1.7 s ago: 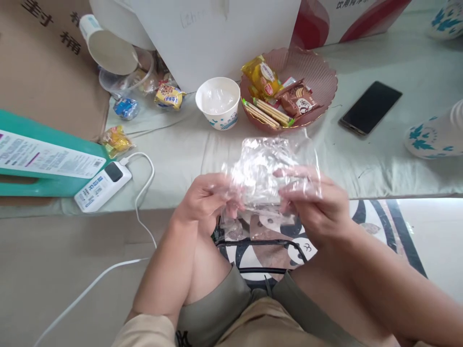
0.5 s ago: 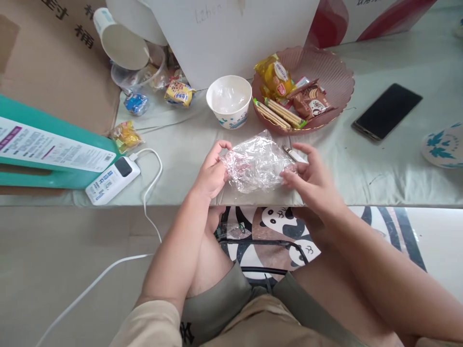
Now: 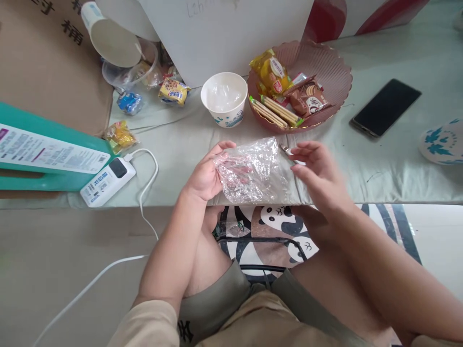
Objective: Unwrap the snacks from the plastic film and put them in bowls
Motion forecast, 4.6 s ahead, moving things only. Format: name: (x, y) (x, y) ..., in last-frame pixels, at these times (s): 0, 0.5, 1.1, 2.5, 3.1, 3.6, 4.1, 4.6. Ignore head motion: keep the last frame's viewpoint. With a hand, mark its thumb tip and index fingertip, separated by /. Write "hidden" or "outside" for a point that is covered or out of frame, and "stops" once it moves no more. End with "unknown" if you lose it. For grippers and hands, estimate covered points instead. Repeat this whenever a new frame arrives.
clear plastic film: (253, 172) (271, 170) (266, 169) (272, 165) (276, 178) (262, 175) (262, 171) (266, 179)
left hand: (234, 154)/(234, 149) (248, 166)/(235, 168) (252, 178)/(250, 174) (253, 178)/(251, 176) (224, 146)/(238, 151) (254, 174)/(245, 154) (249, 170)/(246, 162) (245, 166)/(242, 163)
right hand: (285, 168)/(290, 151) (282, 163)/(283, 168) (280, 162)/(282, 167) (289, 157)/(290, 163) (290, 163)/(287, 168) (275, 169)/(275, 165) (270, 176)/(270, 173) (288, 170)/(284, 174)

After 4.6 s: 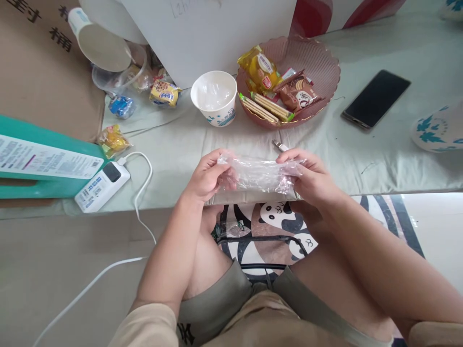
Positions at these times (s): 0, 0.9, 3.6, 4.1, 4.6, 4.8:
clear plastic film: (113, 141) (113, 141) (229, 162) (240, 159) (247, 159) (240, 156)
yellow cake packet: (113, 141) (113, 141) (227, 162) (239, 160) (246, 160) (240, 157)
white utility knife: (284, 149) (284, 149) (290, 154) (263, 161) (266, 163) (271, 164)
left hand: (237, 163)/(235, 161) (266, 178)/(263, 164) (223, 160)/(214, 140) (240, 164)/(235, 136) (245, 162)/(240, 142) (230, 154)/(225, 145)
right hand: (280, 164)/(276, 169) (262, 179)/(262, 182) (291, 160)/(295, 157) (268, 165)/(262, 167) (269, 167)/(263, 170) (276, 169)/(270, 173)

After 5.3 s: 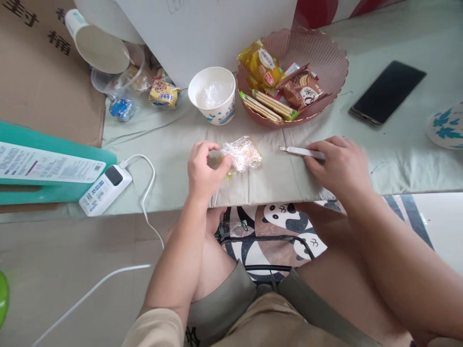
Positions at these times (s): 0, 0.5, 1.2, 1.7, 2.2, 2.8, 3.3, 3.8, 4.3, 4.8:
clear plastic film: (241, 155) (259, 165) (260, 160) (263, 164) (272, 158) (229, 162) (223, 161) (243, 160) (235, 166) (232, 206)
yellow cake packet: (240, 156) (251, 166) (238, 162) (236, 164) (249, 161) (240, 166) (241, 180) (303, 55) (300, 49) (300, 49)
left hand: (227, 157)/(220, 156) (248, 168)/(250, 162) (222, 156)/(220, 153) (212, 140)/(207, 152) (237, 153)/(228, 145) (191, 139)/(192, 147) (194, 137)/(198, 149) (202, 136)/(202, 149) (209, 138)/(211, 150) (205, 136)/(206, 147)
right hand: (309, 155)/(307, 152) (279, 168)/(284, 173) (302, 165)/(302, 151) (325, 140)/(340, 133) (294, 159)/(289, 155) (280, 180)/(273, 191) (244, 182)/(228, 169) (284, 93)/(310, 35) (242, 193)/(245, 159) (229, 263)/(214, 260)

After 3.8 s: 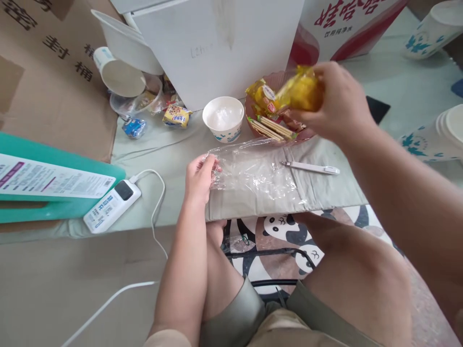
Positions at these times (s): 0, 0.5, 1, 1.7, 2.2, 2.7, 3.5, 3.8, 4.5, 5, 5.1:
clear plastic film: (253, 173) (248, 179) (246, 216) (256, 194) (244, 187) (258, 176) (265, 173) (268, 192) (261, 218) (275, 179) (269, 179)
left hand: (218, 153)/(216, 164) (226, 155)/(225, 165) (218, 153)/(219, 162) (228, 179)/(218, 181) (180, 154)/(201, 157) (224, 165)/(204, 148) (215, 184)/(209, 187) (209, 175)/(205, 178) (258, 182)/(245, 188) (268, 185)/(262, 184) (260, 177)/(255, 178)
right hand: (288, 120)/(306, 80) (255, 204)/(258, 173) (246, 273)/(230, 271) (282, 181)/(291, 152) (278, 185)/(276, 168) (311, 160)/(324, 139) (319, 171)/(317, 175) (319, 167)/(318, 171) (268, 212)/(270, 219) (283, 173)/(282, 176) (278, 183)/(277, 180)

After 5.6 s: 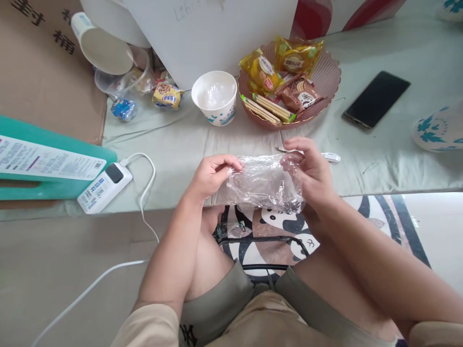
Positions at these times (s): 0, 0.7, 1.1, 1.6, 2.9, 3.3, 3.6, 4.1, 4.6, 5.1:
clear plastic film: (264, 182) (261, 167) (261, 175) (266, 163) hidden hidden hidden hidden hidden hidden
white utility knife: (318, 155) (318, 155) (318, 155) (318, 155) (318, 155) (318, 155) (318, 155) (318, 155) (304, 139) (281, 156)
clear plastic film: (166, 95) (166, 95) (166, 95) (166, 95) (166, 95) (166, 95) (166, 105) (245, 158) (243, 148) (240, 144)
yellow cookie packet: (166, 94) (166, 94) (166, 94) (166, 94) (166, 94) (166, 94) (166, 103) (189, 112) (217, 121) (248, 132)
blue snack packet: hidden hidden hidden hidden hidden hidden hidden (240, 158) (245, 147) (243, 144)
left hand: (234, 170)/(239, 174) (245, 168)/(244, 162) (232, 159)/(233, 165) (267, 182)/(262, 148) (186, 138)/(185, 146) (181, 138)/(176, 147) (176, 139)/(171, 151) (235, 159)/(237, 146) (243, 149)/(238, 130) (235, 149)/(227, 126)
right hand: (281, 164)/(279, 154) (269, 167)/(274, 166) (295, 156)/(281, 172) (265, 179)/(266, 175) unknown

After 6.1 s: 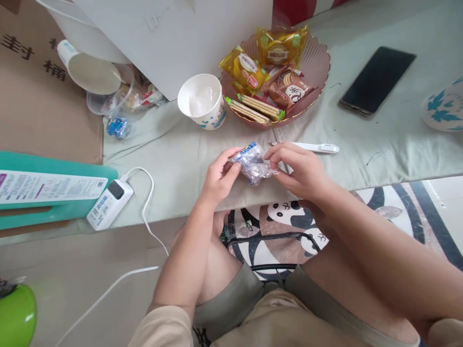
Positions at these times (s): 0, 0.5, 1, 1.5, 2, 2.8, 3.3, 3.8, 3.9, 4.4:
clear plastic film: (253, 164) (256, 162) (247, 159) (255, 161) (239, 165) (225, 164) (222, 161) (243, 166) (242, 167) (253, 187)
yellow cookie packet: hidden hidden hidden (247, 163) (239, 168) (224, 172) (241, 164) (327, 33) (311, 30) (309, 34)
blue snack packet: (250, 160) (240, 155) (244, 162) (245, 177) (237, 184) (232, 182) (247, 179) (294, 82) (274, 90) (275, 90)
left hand: (242, 163)/(244, 152) (235, 163)/(231, 156) (205, 155)/(194, 151) (205, 144)/(206, 163) (199, 139)/(204, 159) (176, 146)/(181, 161) (172, 146)/(178, 162) (177, 143)/(182, 160) (176, 143)/(182, 161) (218, 147)/(213, 171)
right hand: (275, 168)/(273, 172) (283, 170)/(276, 180) (291, 154)/(284, 143) (310, 121)/(302, 119) (239, 179)/(240, 161) (234, 188)/(226, 167) (244, 177)/(239, 165) (292, 104)/(301, 55) (296, 103)/(304, 66) (252, 178)/(251, 136)

